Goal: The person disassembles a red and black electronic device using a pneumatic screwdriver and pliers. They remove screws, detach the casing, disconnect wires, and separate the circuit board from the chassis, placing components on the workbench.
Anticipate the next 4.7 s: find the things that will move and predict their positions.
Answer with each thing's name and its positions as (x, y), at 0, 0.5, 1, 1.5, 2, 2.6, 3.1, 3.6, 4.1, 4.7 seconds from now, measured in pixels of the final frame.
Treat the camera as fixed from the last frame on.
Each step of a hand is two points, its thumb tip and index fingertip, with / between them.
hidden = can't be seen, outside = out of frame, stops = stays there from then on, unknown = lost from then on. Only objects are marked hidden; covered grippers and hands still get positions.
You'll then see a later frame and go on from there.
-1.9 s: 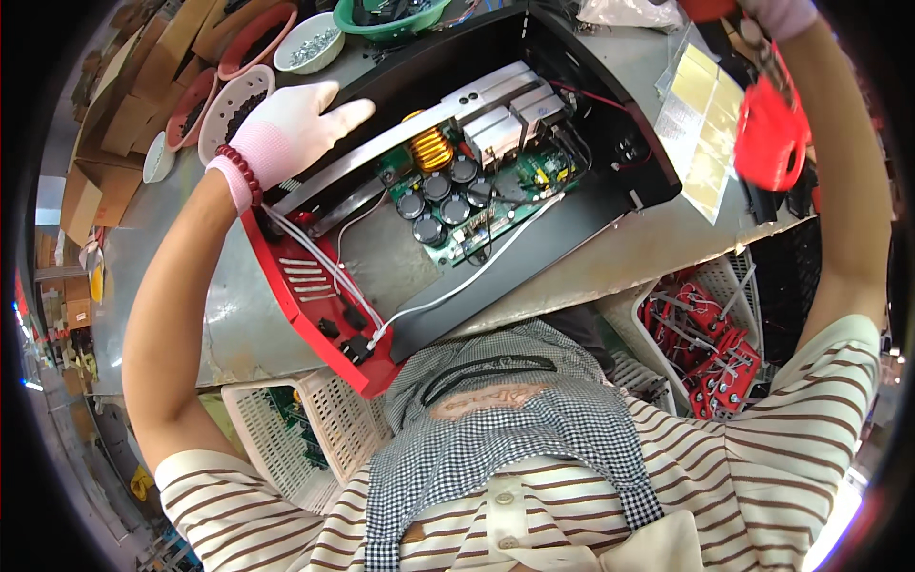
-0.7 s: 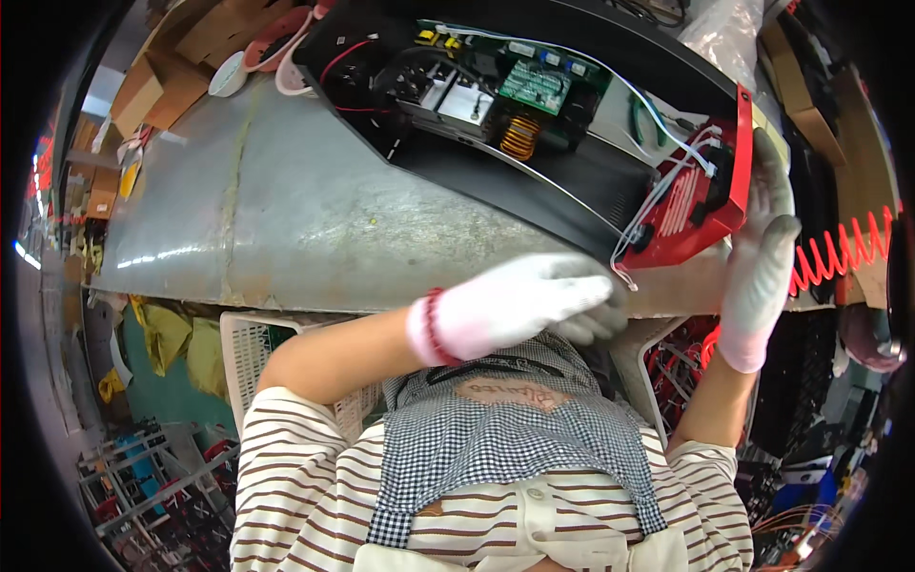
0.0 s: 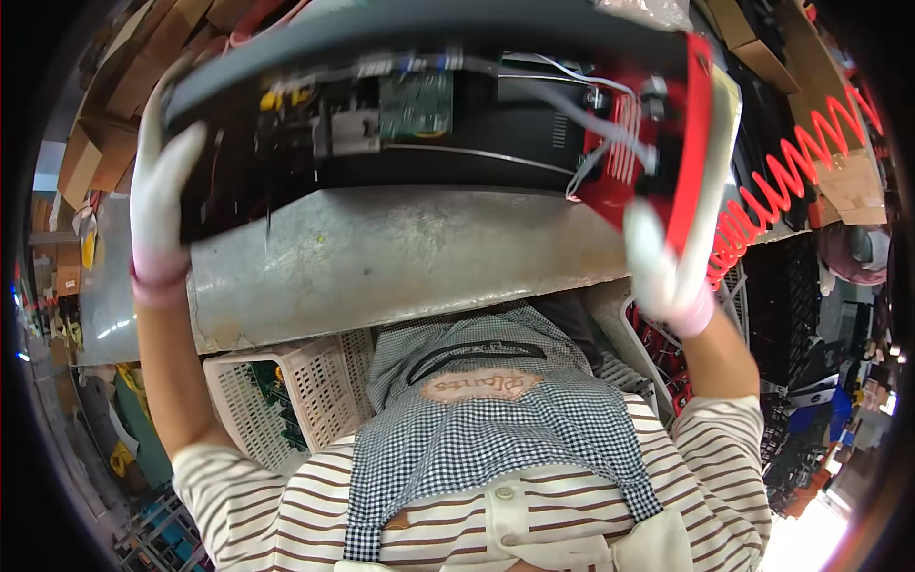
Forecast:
red and black electronic device chassis: (436, 114) (438, 183) (450, 180) (450, 180) (450, 180) (450, 180) (438, 164) (396, 122) (405, 137) (410, 174)
left hand: (189, 138)/(188, 68) (323, 331)/(267, 294) (388, 39)/(388, 21) (529, 84)/(488, 68) (544, 110)/(548, 101) (351, 77)/(350, 8) (334, 306)/(318, 284) (213, 144)/(237, 162) (200, 213)/(216, 214) (210, 123)/(213, 91)
right hand: (639, 199)/(697, 99) (624, 271)/(629, 216) (539, 106)/(520, 58) (558, 70)/(555, 53) (561, 66)/(563, 58) (649, 55)/(639, 29) (615, 235)/(613, 189) (628, 21)/(611, 1) (577, 154)/(587, 115) (344, 143)/(350, 132)

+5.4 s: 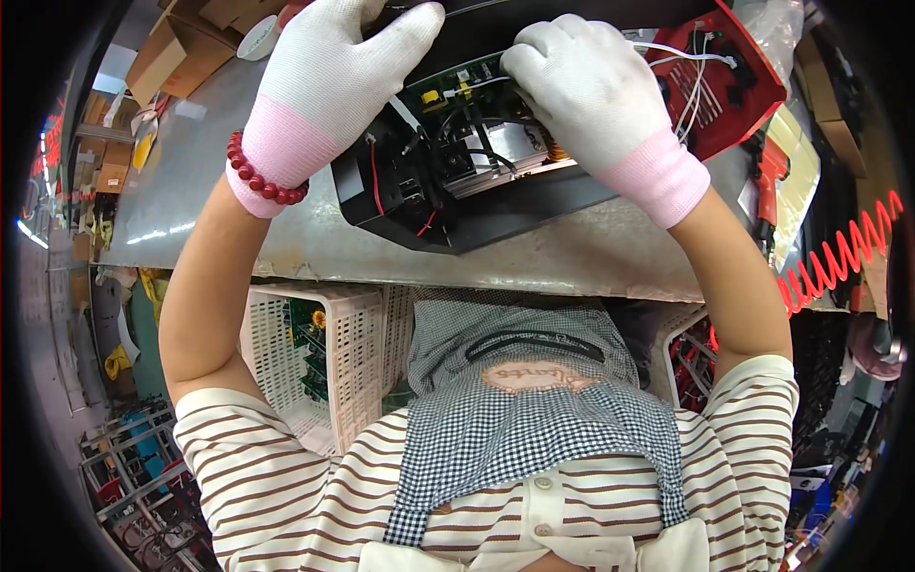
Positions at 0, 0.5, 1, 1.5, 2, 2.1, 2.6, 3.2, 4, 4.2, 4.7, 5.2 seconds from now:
red and black electronic device chassis: (522, 129) (544, 111) (544, 111) (544, 111) (537, 124) (540, 127) (547, 134) (546, 129) (543, 128) (549, 118) (551, 119) (552, 127)
left hand: (425, 18)/outside (440, 22)/outside (518, 51)/(525, 32) (545, 125)/(553, 107) (553, 43)/outside (544, 31)/outside (558, 26)/outside (552, 31)/outside (530, 39)/(537, 3) (542, 19)/outside (502, 17)/outside (557, 8)/outside
right hand: (535, 83)/(523, 67) (586, 66)/(584, 48) (596, 92)/(594, 61) (595, 140)/(607, 125) (632, 30)/(640, 39) (607, 44)/(621, 54) (606, 62)/(616, 71) (618, 64)/(633, 65) (603, 64)/(625, 69) (609, 49)/(631, 50) (680, 178)/(689, 160) (763, 147)/(724, 134)

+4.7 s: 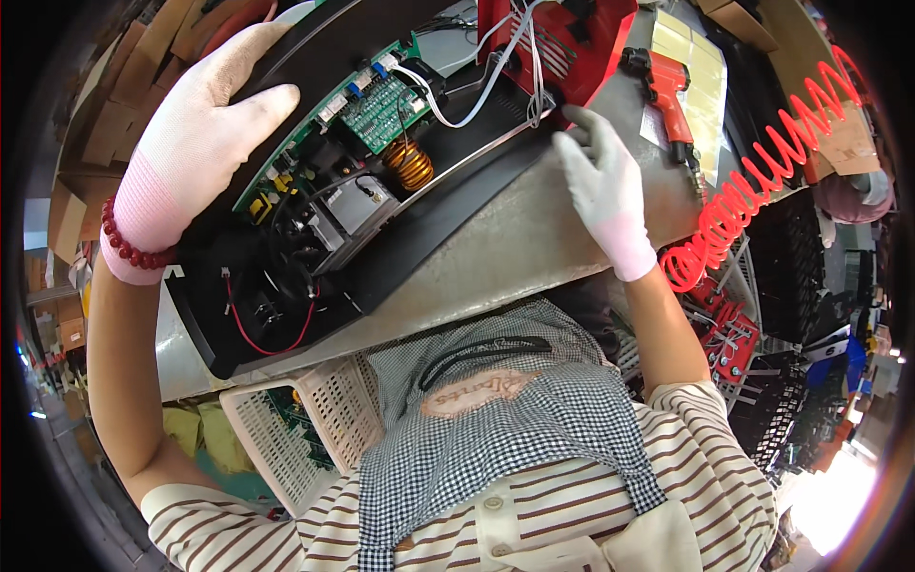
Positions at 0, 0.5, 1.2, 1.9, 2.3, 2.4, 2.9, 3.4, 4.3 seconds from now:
red and black electronic device chassis: (389, 154) (386, 167) (386, 167) (386, 167) (386, 167) (386, 167) (386, 167) (364, 183) (365, 182)
left hand: (284, 89)/(296, 31) (318, 55)/outside (312, 145)/(342, 111) (354, 176)/(351, 128) (342, 193)/(328, 143) (349, 203)/(341, 151) (230, 94)/(247, 36) (268, 100)/(274, 61) (261, 123)/(277, 80)
right hand: (560, 142)/(566, 118) (627, 78)/(568, 87) (551, 59)/(499, 63) (540, 76)/(496, 92) (531, 118)/(530, 109) (471, 171)/(474, 119) (391, 124)/(398, 109) (367, 109)/(378, 97) (362, 103)/(371, 95)

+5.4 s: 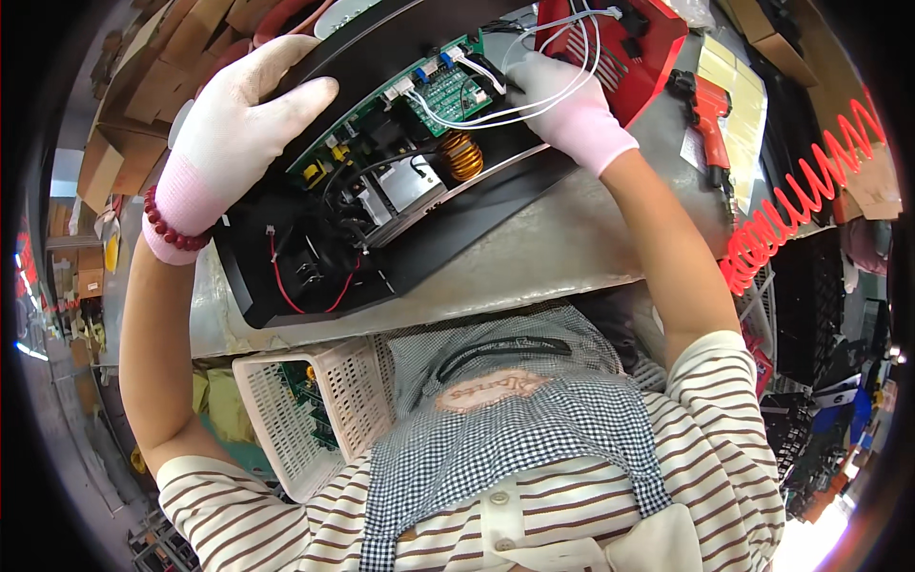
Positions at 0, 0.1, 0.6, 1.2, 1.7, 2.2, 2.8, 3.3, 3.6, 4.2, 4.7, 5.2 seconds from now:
red and black electronic device chassis: (440, 140) (440, 144) (439, 140) (444, 148) (444, 148) (444, 148) (444, 148) (444, 148) (441, 148) (431, 157) (408, 161) (382, 190)
left hand: (327, 85)/(322, 48) (329, 84)/(327, 48) (324, 87)/(319, 53) (501, 62)/(513, 8) (497, 57)/(488, 43) (500, 56)/(500, 40) (484, 71)/(475, 54) (457, 68)/(461, 38) (391, 57)/(372, 3) (371, 80)/(366, 40) (356, 80)/(361, 62) (214, 83)/(232, 47)
right hand: (517, 90)/(512, 82) (516, 83)/(513, 70) (519, 60)/(528, 57) (607, 112)/(584, 102) (611, 104)/(586, 95) (621, 106)/(592, 95) (574, 104)/(591, 53) (495, 81)/(495, 65) (457, 75)/(469, 67) (464, 82)/(466, 74) (457, 64)/(483, 53) (409, 302)/(375, 274)

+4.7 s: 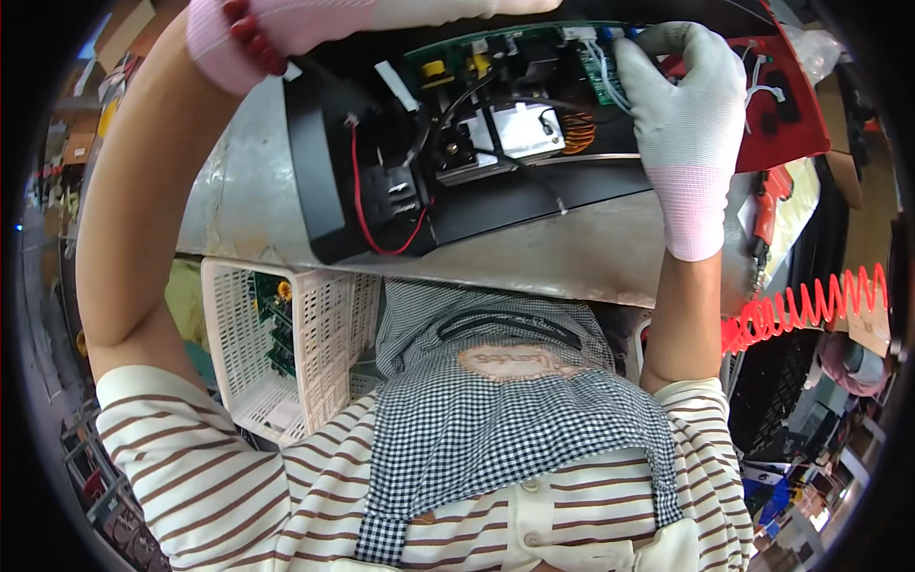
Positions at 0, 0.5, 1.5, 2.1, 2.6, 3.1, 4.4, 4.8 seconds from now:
red and black electronic device chassis: (550, 114) (549, 141) (650, 125) (650, 125) (650, 125) (515, 128) (634, 118) (587, 85)
left hand: (615, 13)/outside outside (538, 128)/(609, 111) (537, 134)/(532, 113) (506, 152)/(526, 118) outside outside (212, 132)/(220, 56)
right hand: (625, 44)/(650, 48) (474, 263)/(453, 221) (564, 152)/(544, 144) (567, 141)/(574, 122) (614, 125)/(631, 113) (502, 73)/(520, 63) (499, 77)/(539, 70) (755, 182)/(776, 161)

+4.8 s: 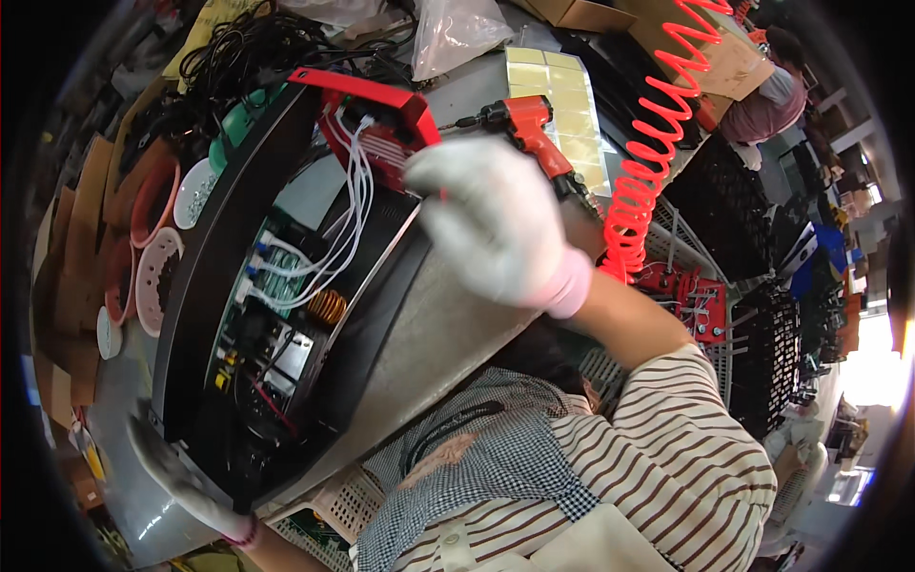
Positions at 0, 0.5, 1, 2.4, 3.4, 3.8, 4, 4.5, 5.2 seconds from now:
red and black electronic device chassis: (293, 286) (289, 299) (346, 273) (330, 238) stops
black power cord with plug: hidden hidden hidden hidden (231, 480) (270, 548) (252, 502) (226, 478) (158, 394)
left hand: (171, 476)/(139, 427) (305, 442)/(280, 433) (306, 414)/(284, 397) unknown
right hand: (435, 208)/(425, 173) (527, 93)/(522, 83) (383, 64)/(381, 54) unknown

